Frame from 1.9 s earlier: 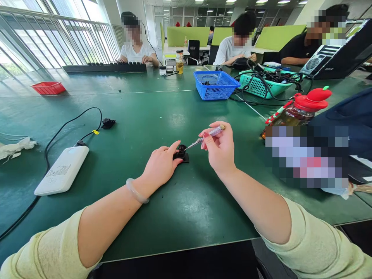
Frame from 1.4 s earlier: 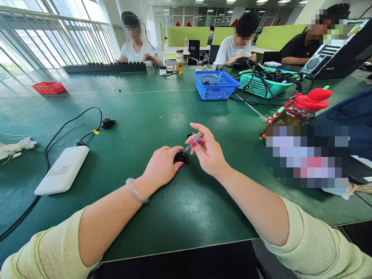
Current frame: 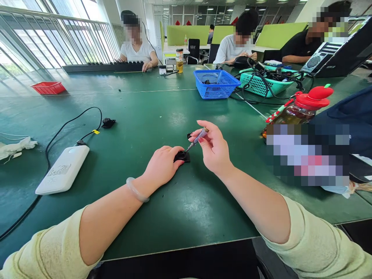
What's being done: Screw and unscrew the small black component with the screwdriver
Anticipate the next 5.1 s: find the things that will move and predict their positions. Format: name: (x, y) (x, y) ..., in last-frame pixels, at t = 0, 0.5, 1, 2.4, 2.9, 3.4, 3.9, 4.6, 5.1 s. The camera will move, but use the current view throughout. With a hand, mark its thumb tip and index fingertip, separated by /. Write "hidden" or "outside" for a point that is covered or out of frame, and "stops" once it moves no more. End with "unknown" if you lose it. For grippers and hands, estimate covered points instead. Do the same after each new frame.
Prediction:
clear-handled screwdriver: (198, 138) (200, 137) (192, 140) (197, 140) (207, 127) (197, 134) stops
black plastic component: (183, 157) (182, 157) (183, 157) (183, 155) (180, 155) (180, 154) (176, 158) (105, 138) (108, 141)
left hand: (182, 160)/(183, 152) (181, 159)/(183, 152) (182, 160)/(183, 152) (182, 157)/(185, 149) (169, 153)/(164, 149) (183, 156)/(176, 137) (178, 160)/(179, 158) (108, 133)/(106, 137) (103, 136)/(103, 133)
right hand: (201, 137)/(196, 124) (204, 135)/(201, 122) (190, 143)/(186, 130) (198, 140)/(196, 128) (208, 129)/(206, 129) (199, 134)/(198, 129) (201, 132)/(202, 129) stops

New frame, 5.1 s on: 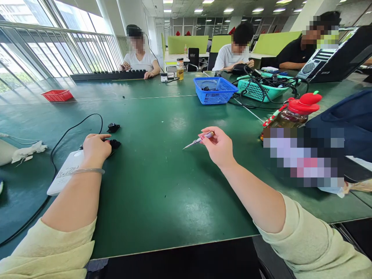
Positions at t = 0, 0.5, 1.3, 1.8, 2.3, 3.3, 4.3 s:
left hand: (110, 140)/(110, 137) (99, 135)/(103, 132) (108, 138)/(111, 139) (109, 136)/(109, 139) (113, 133)/(109, 139) (115, 133)/(110, 140) (117, 156)/(109, 157)

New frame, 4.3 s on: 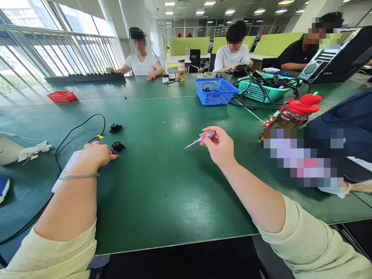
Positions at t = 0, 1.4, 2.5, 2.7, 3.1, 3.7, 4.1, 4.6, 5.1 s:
clear-handled screwdriver: (201, 139) (200, 139) (203, 142) (209, 143) (200, 151) (195, 148) (196, 148) (202, 147) (200, 150)
black plastic component: (118, 146) (119, 146) (182, 165) (181, 164) (183, 166) stops
left hand: (118, 155)/(111, 156) (126, 147)/(117, 139) (184, 169)/(191, 154) (182, 169)/(191, 151) (187, 171)/(193, 152) (186, 171)/(194, 161) stops
right hand: (201, 136)/(202, 132) (202, 136)/(203, 132) (200, 137)/(203, 130) (210, 139)/(212, 130) (200, 149)/(199, 141) (192, 150)/(190, 139) (195, 147)/(195, 134) (202, 144)/(200, 132) (201, 150)/(197, 138)

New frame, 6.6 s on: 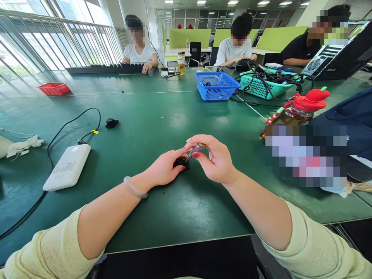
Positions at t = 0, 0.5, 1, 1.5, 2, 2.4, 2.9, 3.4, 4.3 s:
clear-handled screwdriver: (195, 150) (193, 151) (198, 147) (196, 150) (174, 187) (169, 197) (194, 151) (199, 145) (193, 159)
left hand: (184, 167)/(191, 156) (183, 168)/(193, 155) (184, 168)/(192, 154) (184, 168)/(191, 159) (185, 169)/(193, 151) (183, 167)/(193, 152) (184, 168)/(192, 158) (184, 168)/(191, 158) (185, 165)/(189, 164)
right hand: (194, 151)/(187, 145) (186, 155)/(185, 145) (199, 145)/(198, 133) (196, 151)/(193, 141) (172, 188)/(163, 200) (164, 198)/(161, 206) (191, 152)/(189, 146) (202, 136)/(201, 129) (192, 158)/(187, 159)

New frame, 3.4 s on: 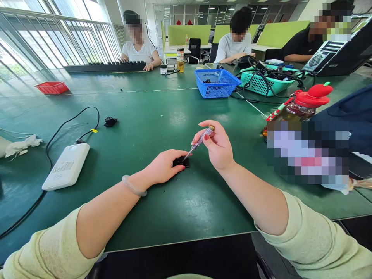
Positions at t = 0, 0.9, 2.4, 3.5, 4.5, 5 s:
clear-handled screwdriver: (199, 143) (193, 157) (201, 151) (176, 187) (200, 141) (201, 139)
black plastic component: (181, 161) (179, 161) (179, 161) (180, 161) (176, 156) (177, 156)
left hand: (183, 166)/(191, 157) (185, 163)/(189, 162) (183, 164)/(187, 141) (179, 165)/(187, 146) (184, 161)/(183, 152) (183, 162)/(183, 153)
right hand: (202, 133)/(201, 127) (192, 157)/(186, 157) (199, 148)/(200, 150) (167, 201)/(173, 200) (205, 127)/(204, 135) (203, 125)/(206, 132)

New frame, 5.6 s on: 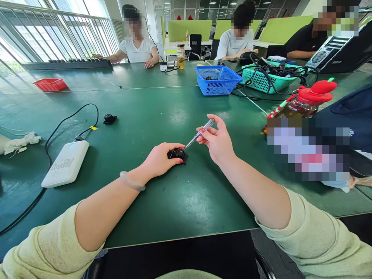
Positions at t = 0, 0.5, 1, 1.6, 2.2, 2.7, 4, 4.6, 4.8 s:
clear-handled screwdriver: (199, 134) (199, 135) (199, 135) (201, 137) (193, 140) (199, 138) (184, 145) (192, 138) (192, 138)
left hand: (182, 160)/(185, 148) (181, 161)/(186, 142) (180, 159)/(185, 136) (180, 160)/(185, 137) (182, 161)/(185, 137) (180, 162)/(187, 140) (180, 159)/(184, 145) stops
right hand: (199, 128)/(206, 116) (193, 130)/(205, 119) (200, 126)/(203, 118) (206, 128)/(209, 125) (194, 131)/(201, 130) (197, 128)/(202, 122) (185, 149)/(174, 139) (191, 140)/(184, 128) (190, 141)/(186, 127)

